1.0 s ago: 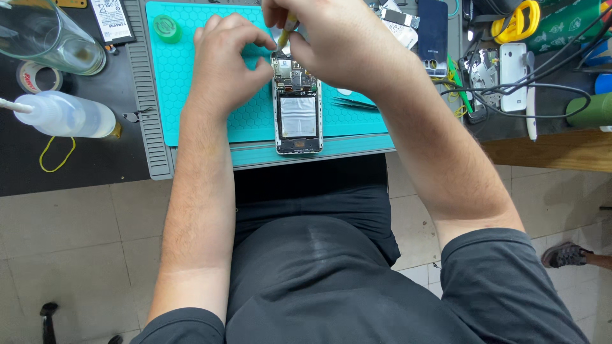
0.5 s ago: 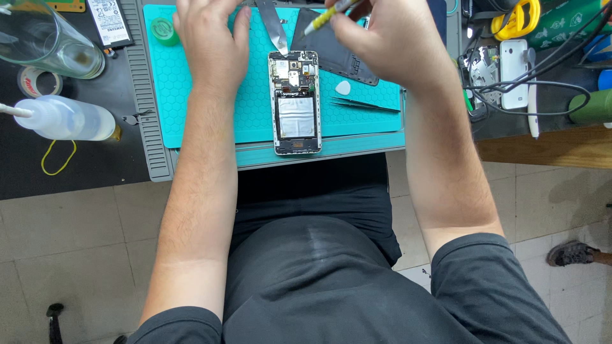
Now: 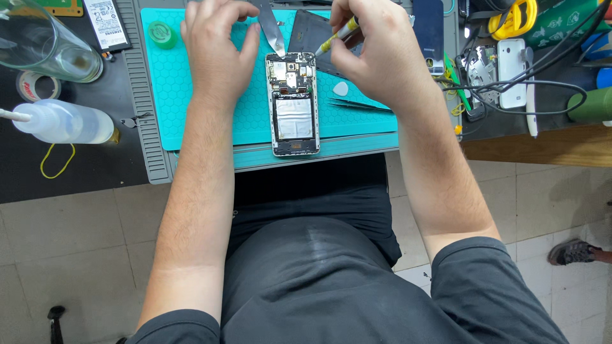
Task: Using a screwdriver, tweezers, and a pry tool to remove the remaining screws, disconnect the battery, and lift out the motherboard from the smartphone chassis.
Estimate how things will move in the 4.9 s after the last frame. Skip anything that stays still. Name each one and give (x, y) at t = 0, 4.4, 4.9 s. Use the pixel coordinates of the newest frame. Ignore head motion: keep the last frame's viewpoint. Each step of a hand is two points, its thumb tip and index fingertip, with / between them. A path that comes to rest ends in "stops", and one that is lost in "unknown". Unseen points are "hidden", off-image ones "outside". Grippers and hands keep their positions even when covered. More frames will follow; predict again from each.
yellow precision screwdriver: (338, 35) hidden (311, 37)
left hand: (256, 26)/(256, 16) (296, 61)/(303, 57) (292, 62)/(301, 57)

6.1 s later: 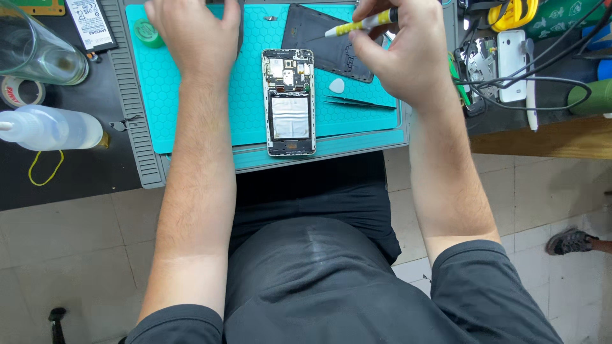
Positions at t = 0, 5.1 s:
yellow precision screwdriver: (354, 26) (326, 32)
left hand: outside (298, 49)/(294, 43)
right hand: (354, 28)/(360, 16) (339, 31)/(321, 20)

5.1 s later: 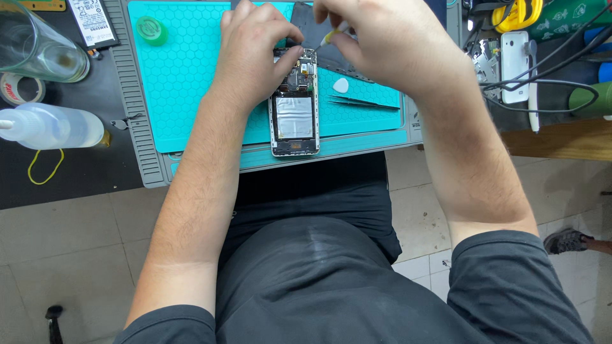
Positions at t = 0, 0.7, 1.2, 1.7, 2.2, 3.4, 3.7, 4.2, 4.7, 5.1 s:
yellow precision screwdriver: (334, 32) (335, 22) (336, 30) (342, 20) (384, 62) (393, 88) stops
opened smartphone chassis: (295, 102) (294, 102) (294, 103) (294, 102) (293, 103) (293, 103) (295, 105) (301, 94) (302, 103) (299, 124)
left hand: (303, 49)/(300, 42) (304, 48)/(298, 43) (303, 47)/(299, 43) (310, 49)/(307, 47) outside (285, 130)/(276, 109) (306, 152)/(276, 104) (288, 148)/(281, 106) (277, 123)/(266, 94) (282, 139)/(261, 102)
right hand: (346, 31)/(329, 20) (323, 25)/(341, 17) (346, 35)/(327, 27) (347, 21)/(340, 12) (392, 53)/(408, 48) (371, 99)/(370, 97) (356, 106)/(356, 103) (288, 138)/(315, 91) (316, 140)/(310, 110) (307, 164)/(318, 109)

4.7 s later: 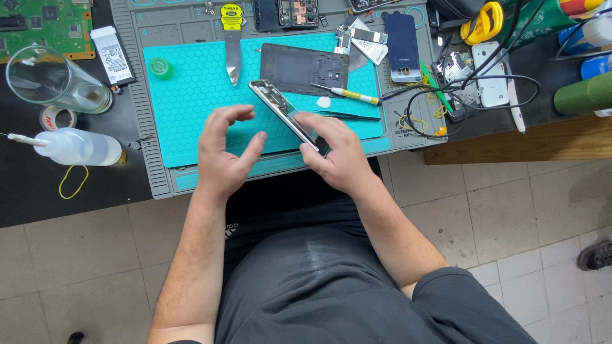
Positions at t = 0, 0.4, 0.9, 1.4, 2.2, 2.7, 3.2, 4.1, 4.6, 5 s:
opened smartphone chassis: (288, 117) (288, 136) (288, 135) (290, 137) (283, 138) (272, 132) stops
left hand: (265, 134)/(252, 109) (272, 149)/(251, 118) (270, 152)/(262, 130) (308, 169)/(302, 128) (312, 176)/(292, 121) (304, 158)/(278, 109) (302, 159)/(281, 111) (290, 162)/(302, 123) (276, 161)/(304, 125) (279, 161)/(297, 126)
right hand: (301, 148)/(295, 122) (298, 172)/(302, 121) (311, 159)/(315, 124) (346, 111)/(343, 99) (337, 115)/(337, 112) (337, 116)/(338, 112) (339, 114)/(340, 107) stops

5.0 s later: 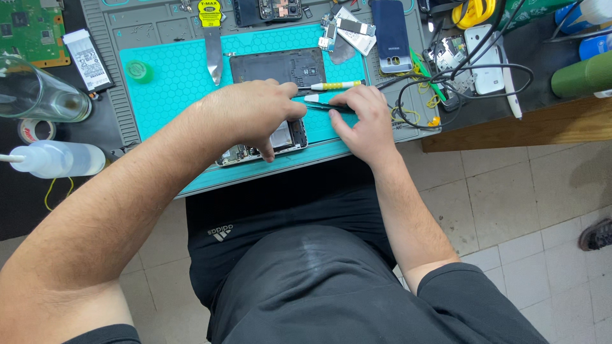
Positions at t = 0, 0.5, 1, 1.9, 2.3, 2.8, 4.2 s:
opened smartphone chassis: (260, 134) (265, 133) (265, 135) (265, 133) (285, 139) (450, 153) (409, 171)
left hand: (268, 162)/(286, 124) (277, 148)/(278, 116) (267, 136)/(271, 120) (276, 159)/(261, 111) (293, 161)/(284, 112) (445, 187)/(467, 117) (417, 204)/(421, 145)
right hand: (332, 110)/(328, 105) (335, 108)/(332, 103) (332, 111)/(331, 104) (332, 110)/(332, 102) (357, 129)/(358, 114) (497, 142)/(488, 136) (504, 108)/(501, 108)

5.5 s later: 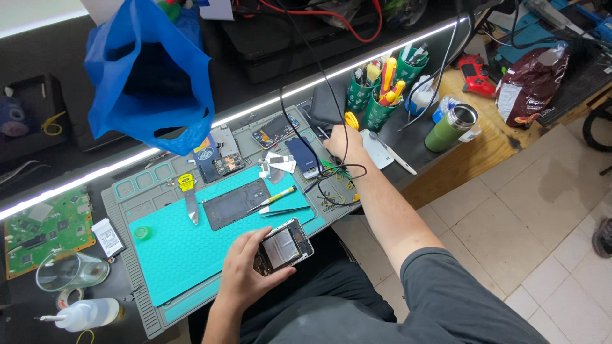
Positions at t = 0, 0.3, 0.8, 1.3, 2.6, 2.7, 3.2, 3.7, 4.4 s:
opened smartphone chassis: (275, 250) (252, 247) (238, 242) stops
small metal pry tool: (323, 134) (316, 158) (298, 223) (258, 219) hidden hidden (257, 221) (259, 221) (269, 242)
left hand: (291, 270)/(271, 229) (268, 265)/(244, 228) (252, 258)/(233, 229) (252, 259)/(230, 229) (252, 258)/(230, 230) (252, 258)/(229, 230) (254, 258)/(231, 230) (253, 251)/(233, 230) (251, 248)/(232, 230)
right hand: (325, 141)/(335, 142) (380, 135)/(382, 140) (302, 223)/(292, 222) (268, 217)/(272, 218) (253, 211)/(255, 218) (252, 212)/(254, 218) (261, 216)/(263, 217) (263, 219)/(259, 220) (271, 246)/(260, 236)

